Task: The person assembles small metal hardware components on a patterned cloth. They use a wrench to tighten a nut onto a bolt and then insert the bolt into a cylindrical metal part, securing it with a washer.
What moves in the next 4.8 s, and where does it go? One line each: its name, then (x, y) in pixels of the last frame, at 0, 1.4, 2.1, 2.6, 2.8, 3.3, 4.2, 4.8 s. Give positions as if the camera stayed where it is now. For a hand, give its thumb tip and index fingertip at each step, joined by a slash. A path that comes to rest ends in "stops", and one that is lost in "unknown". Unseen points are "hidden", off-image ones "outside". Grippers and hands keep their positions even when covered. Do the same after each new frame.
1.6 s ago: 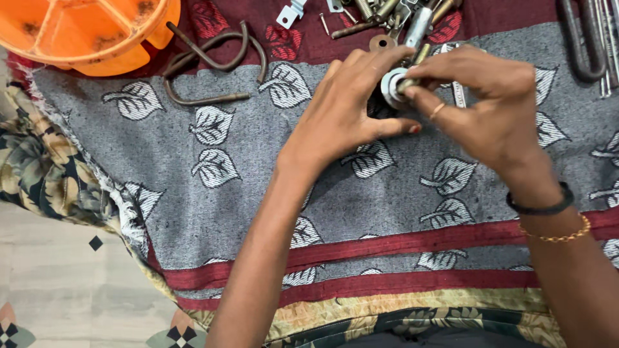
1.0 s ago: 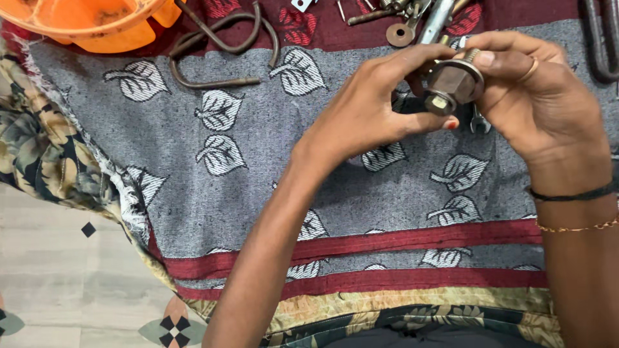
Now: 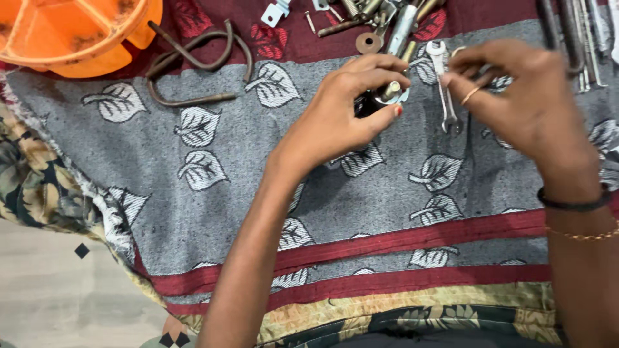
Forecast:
long hex-head bolt: (391, 91) (456, 115) (392, 153) hidden hidden hidden (442, 119) (469, 137)
brass-colored hex nut: (457, 55) (497, 78) (481, 83) (470, 86) stops
large silver washer: (395, 94) (451, 110) (368, 31) outside hidden hidden hidden hidden
small silver washer: hidden hidden hidden hidden hidden hidden (446, 126) (476, 141)
dark cylindrical hex fitting: (368, 103) (429, 125) (407, 159) (427, 148) (436, 143) (459, 130) (489, 133) (494, 141)
left hand: (398, 111)/(404, 84) (467, 140)/(460, 102) (382, 52)/(368, 11) (347, 5)/outside outside (478, 92)/(497, 52) (467, 139)/(476, 95) (478, 156)/(498, 110)
right hand: (443, 83)/(453, 61) (493, 93)/(501, 62) (420, 162)/(403, 102) (396, 213)/(366, 192) (393, 221)/(369, 200) (456, 109)/(427, 95) (502, 108)/(449, 114) (509, 110)/(470, 121)

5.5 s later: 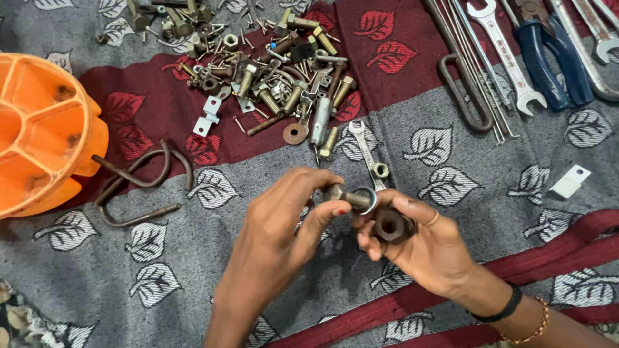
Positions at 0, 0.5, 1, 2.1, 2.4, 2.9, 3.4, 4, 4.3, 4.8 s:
long hex-head bolt: (346, 197) (306, 186) (273, 173) (271, 169) (276, 167) (278, 155) (282, 180) (286, 186) stops
small silver washer: (365, 201) (367, 271) hidden (325, 176) (325, 176) (325, 176) (325, 176) hidden hidden hidden
dark cylindrical hex fitting: (392, 226) (387, 260) (384, 221) (332, 114) (318, 85) (318, 85) (318, 85) hidden hidden hidden
small silver open-end wrench: (368, 159) (368, 159) (368, 159) (368, 159) (368, 159) (368, 166) (379, 170) (441, 194) (427, 184) (413, 174)
left hand: (343, 210)/(335, 181) (295, 179)/(294, 164) (256, 154)/(257, 153) (259, 155)/(256, 154) (272, 159)/(259, 151) (270, 161)/(262, 153) (290, 183)/(279, 165) (359, 206)/(352, 170) (361, 206)/(358, 173) (365, 206)/(358, 168)
right hand: (404, 198)/(369, 206) (360, 276)/(365, 285) (349, 250)/(339, 229) (391, 259)/(362, 224) (381, 211)/(393, 178) (367, 188)/(374, 168) (382, 205)/(388, 171) (469, 189)/(458, 194) (444, 177)/(442, 177) (429, 164)/(423, 160)

